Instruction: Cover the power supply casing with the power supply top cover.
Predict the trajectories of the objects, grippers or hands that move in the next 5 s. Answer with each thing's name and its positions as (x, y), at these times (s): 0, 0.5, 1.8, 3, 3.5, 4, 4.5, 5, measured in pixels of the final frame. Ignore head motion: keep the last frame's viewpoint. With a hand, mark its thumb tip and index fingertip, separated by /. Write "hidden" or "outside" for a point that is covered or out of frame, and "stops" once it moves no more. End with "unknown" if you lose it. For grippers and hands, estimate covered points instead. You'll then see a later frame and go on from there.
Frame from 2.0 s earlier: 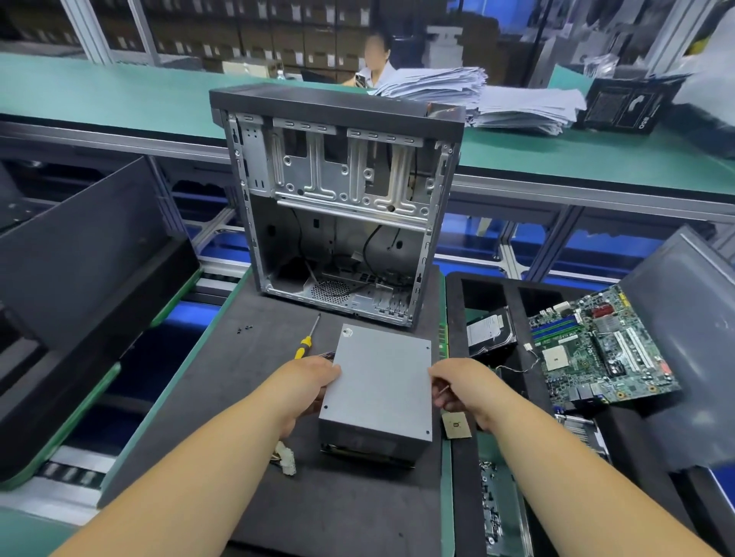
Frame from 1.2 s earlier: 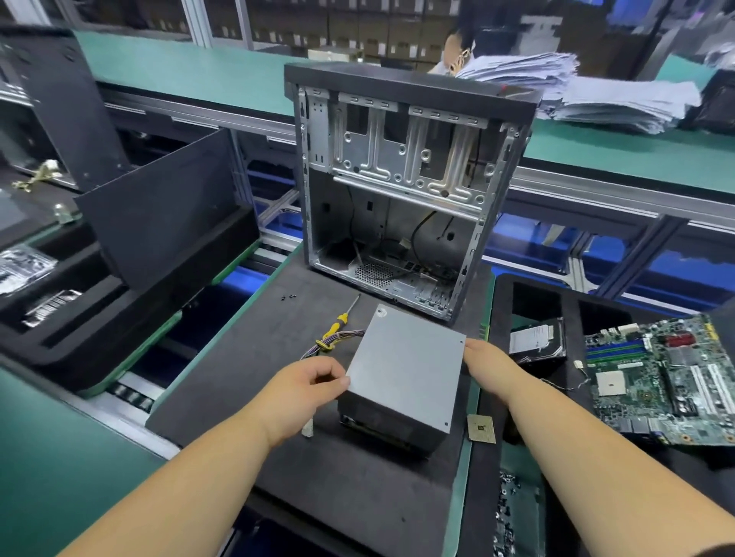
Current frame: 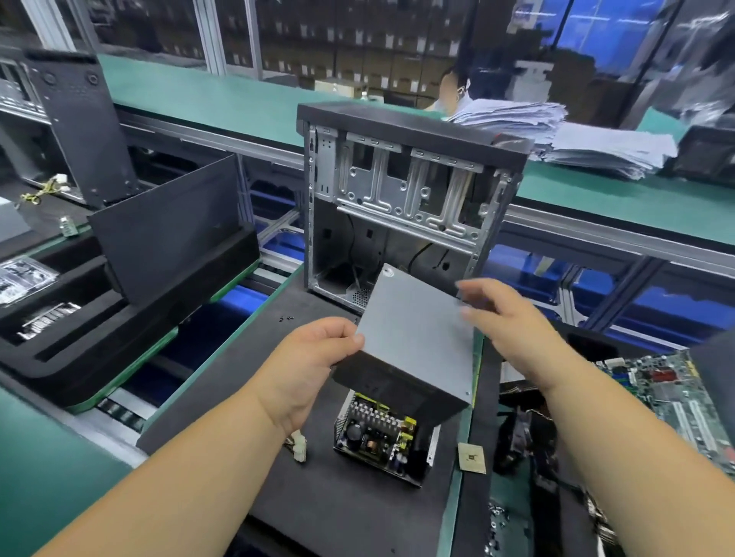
grey metal power supply top cover: (413, 342) (424, 343) (384, 394) (396, 406) (401, 412) (399, 409) (380, 400) (384, 388)
power supply casing with circuit board and cables: (385, 434) (385, 434) (357, 406) (369, 414) (365, 416) (363, 415) (359, 412) (367, 411)
left hand: (365, 340)/(363, 353) (391, 335)/(384, 349) (353, 347)/(360, 348) (362, 350)/(373, 362) (373, 359)/(374, 362) (371, 360)/(381, 357) stops
right hand: (458, 308)/(459, 277) (413, 394)/(424, 258) (383, 451)/(367, 338) (372, 348)/(382, 355) (362, 345)/(379, 362) (358, 343)/(382, 342) (381, 462)/(365, 342) (387, 444)/(363, 323)

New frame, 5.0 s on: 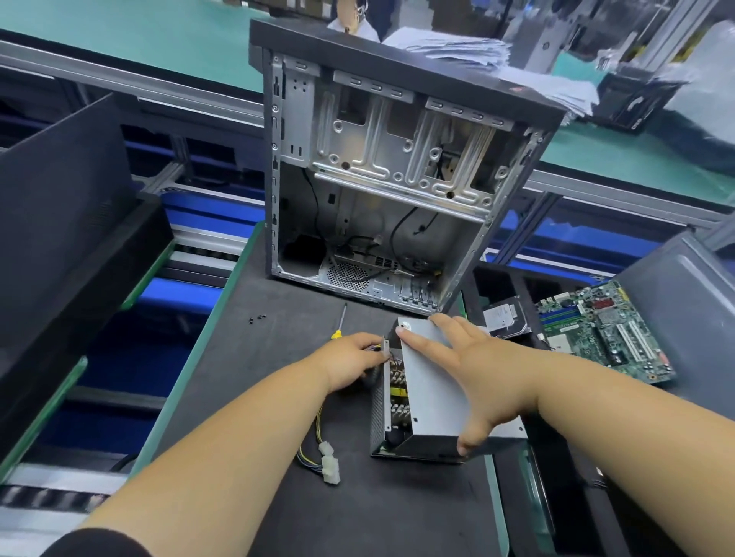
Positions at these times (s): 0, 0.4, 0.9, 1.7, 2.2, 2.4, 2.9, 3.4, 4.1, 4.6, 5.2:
grey metal power supply top cover: (446, 393) (486, 361) (518, 341) (486, 353) (444, 377) (442, 381) (431, 389) (426, 396) (422, 401) (431, 391) (431, 368)
power supply casing with circuit board and cables: (396, 408) (419, 413) (421, 409) (423, 417) (410, 435) (402, 434) (384, 422) (378, 420) (379, 425) (378, 424) (431, 304)
left hand: (388, 349)/(393, 343) (371, 341)/(378, 350) (374, 341)/(379, 349) (389, 362)/(388, 345) (393, 369)/(389, 348) (392, 368)/(387, 344) (390, 368)/(386, 345) (385, 367)/(383, 346) (401, 380)/(384, 346) (399, 380)/(387, 371) (394, 353)/(390, 311)
right hand: (461, 450)/(401, 323) (492, 421)/(460, 277) (516, 392)/(491, 262) (498, 401)/(444, 279) (463, 425)/(399, 305) (459, 436)/(398, 309) (445, 447)/(393, 321) (439, 450)/(389, 329) (433, 457)/(389, 339) (463, 341)/(466, 363) (468, 321)/(474, 312)

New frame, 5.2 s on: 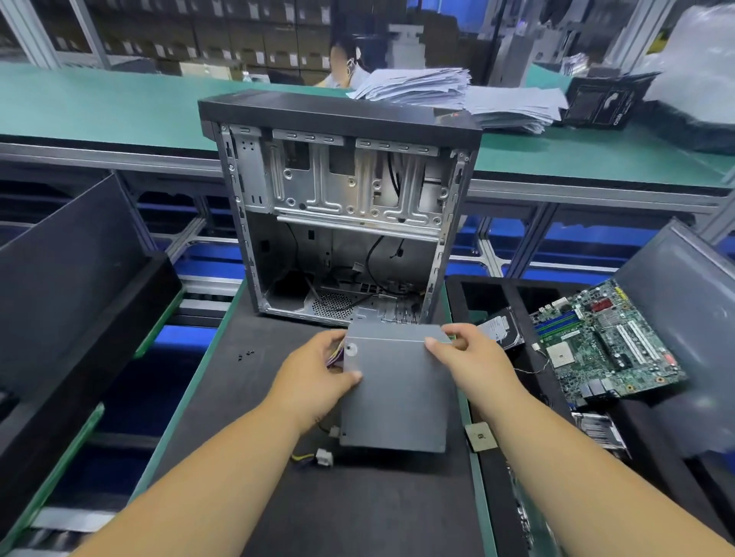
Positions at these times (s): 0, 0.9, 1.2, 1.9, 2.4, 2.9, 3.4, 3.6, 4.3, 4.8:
grey metal power supply top cover: (395, 388) (389, 394) (390, 392) (390, 392) (379, 393) (374, 396) (374, 395) (388, 380) (411, 374) (412, 411)
power supply casing with circuit board and cables: (390, 325) (390, 341) (391, 341) (390, 341) (337, 392) (332, 400) (334, 398) (348, 361) (411, 374) (425, 406)
left hand: (358, 376)/(353, 336) (350, 345)/(357, 329) (347, 351)/(358, 336) (348, 337)/(357, 330) (333, 349)/(338, 351) (326, 376)/(327, 383) (323, 374)/(327, 381) (303, 342)/(302, 329) (383, 382)/(374, 358) (410, 435)/(400, 362)
right hand: (427, 338)/(436, 329) (420, 359)/(420, 352) (419, 358)/(420, 351) (421, 349)/(422, 352) (373, 418)/(384, 341) (371, 418)/(382, 342) (371, 414)/(384, 340) (385, 383)/(413, 333) (452, 372)/(440, 358) (458, 346)/(466, 318)

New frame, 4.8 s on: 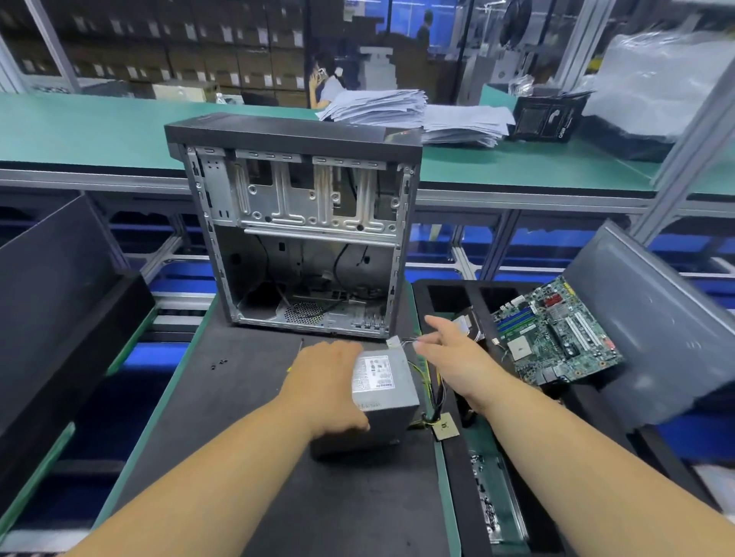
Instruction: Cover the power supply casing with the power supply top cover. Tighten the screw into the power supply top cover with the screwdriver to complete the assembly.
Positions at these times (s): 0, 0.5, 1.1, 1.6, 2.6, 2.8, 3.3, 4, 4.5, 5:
grey metal power supply top cover: (373, 402) (356, 400) (357, 401) (356, 399) (352, 397) (355, 400) (366, 404) (358, 408) stops
power supply casing with circuit board and cables: (385, 396) (356, 397) (357, 398) (357, 397) (352, 397) (354, 400) (361, 460) stops
left hand: (371, 423)/(362, 358) (327, 349)/(333, 341) (323, 361)/(328, 351) (321, 355)/(328, 351) (368, 382)/(341, 334) (350, 362)/(336, 366) (343, 377)/(336, 394) (304, 369)/(287, 396) (289, 394)/(274, 408) (292, 370)/(292, 385)
right hand: (414, 339)/(423, 315) (383, 354)/(388, 348) (385, 363)/(380, 356) (385, 354)/(380, 352) (427, 332)/(417, 305) (432, 302)/(441, 253) (410, 341)/(416, 320) (390, 366)/(400, 359) (383, 348)/(382, 332) (309, 378)/(272, 362)

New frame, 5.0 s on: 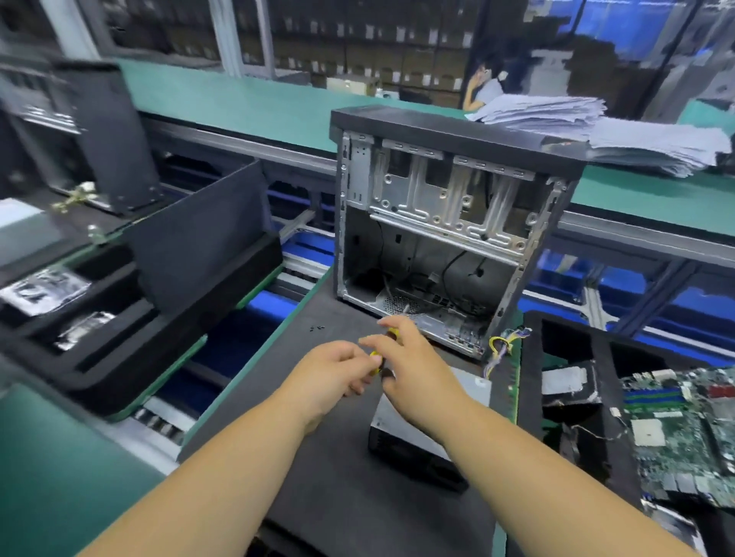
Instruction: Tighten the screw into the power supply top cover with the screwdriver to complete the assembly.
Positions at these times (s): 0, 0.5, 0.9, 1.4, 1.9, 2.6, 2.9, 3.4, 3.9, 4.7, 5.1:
yellow and black screwdriver: (386, 345) (346, 300) (340, 299) (345, 301) (365, 272) (412, 267) (461, 281) (553, 322) (580, 330) (517, 338) (506, 335)
small black screw: hidden hidden hidden hidden (323, 303) (374, 291) (405, 301) (466, 333) (495, 342) (483, 378) (481, 377)
left hand: (377, 356)/(373, 370) (284, 326)/(293, 329) (293, 325)/(294, 320) (324, 319)/(323, 319) (321, 297)/(323, 298) (369, 294)/(375, 289) (401, 303)/(407, 299) (461, 332)/(468, 332) (486, 339)/(502, 334) (486, 385)/(483, 376) (481, 382)/(483, 377)
right hand: (390, 370)/(361, 342) (334, 304)/(327, 295) (339, 296)/(340, 292) (343, 301)/(346, 299) (369, 267)/(368, 267) (427, 256)/(424, 258) (476, 271)/(477, 268) (572, 330)/(574, 302) (596, 320)/(610, 308) (519, 335)/(524, 319) (513, 338)/(500, 326)

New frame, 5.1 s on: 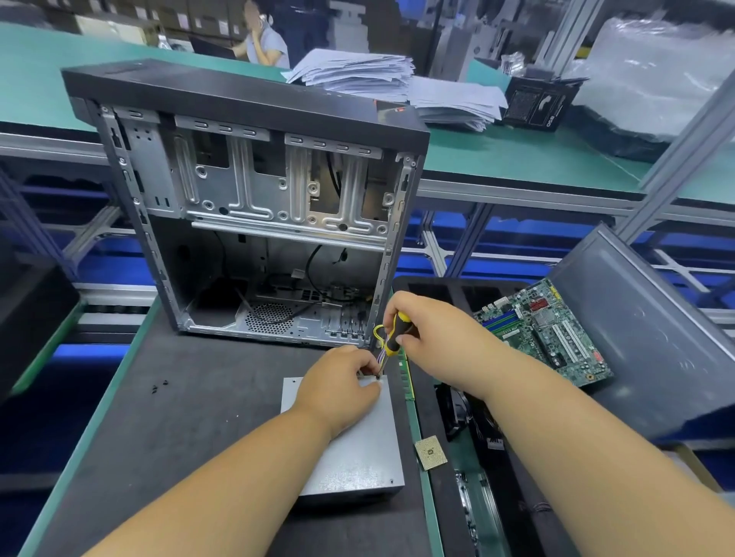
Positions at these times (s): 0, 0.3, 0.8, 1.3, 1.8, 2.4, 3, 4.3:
right hand: (401, 334)/(387, 328) (407, 331)/(389, 333) (382, 303)/(414, 316) (379, 308)/(404, 312) (378, 311)/(404, 306) (377, 310)/(394, 312) (386, 307)/(398, 309) (388, 322)/(388, 315)

